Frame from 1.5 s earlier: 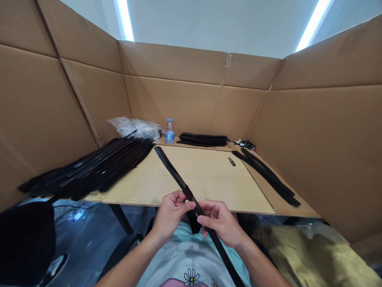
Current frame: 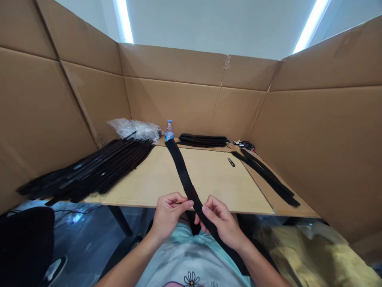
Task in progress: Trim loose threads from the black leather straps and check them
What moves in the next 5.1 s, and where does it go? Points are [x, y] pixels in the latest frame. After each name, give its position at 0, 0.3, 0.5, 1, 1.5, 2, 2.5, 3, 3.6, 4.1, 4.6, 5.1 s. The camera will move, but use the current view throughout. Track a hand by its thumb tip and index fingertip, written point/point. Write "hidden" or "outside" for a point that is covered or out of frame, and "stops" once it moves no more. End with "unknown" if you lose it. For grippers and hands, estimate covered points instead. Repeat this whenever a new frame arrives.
left hand: [194, 202]/[186, 208] [192, 199]/[185, 208] [195, 202]/[187, 203] [197, 204]/[186, 210] [201, 214]/[196, 203] [199, 206]/[189, 207] [200, 207]/[190, 213] [204, 214]/[198, 204] [201, 209]/[191, 210] [201, 210]/[192, 214] [204, 217]/[197, 207] [200, 206]/[190, 212]
right hand: [202, 207]/[208, 214] [202, 209]/[205, 212] [200, 216]/[199, 208] [198, 221]/[205, 213] [196, 225]/[196, 212] [201, 212]/[204, 213] [197, 219]/[207, 213] [196, 224]/[194, 206] [204, 208]/[206, 213] [195, 221]/[203, 213] [197, 221]/[197, 203] [201, 210]/[199, 212]

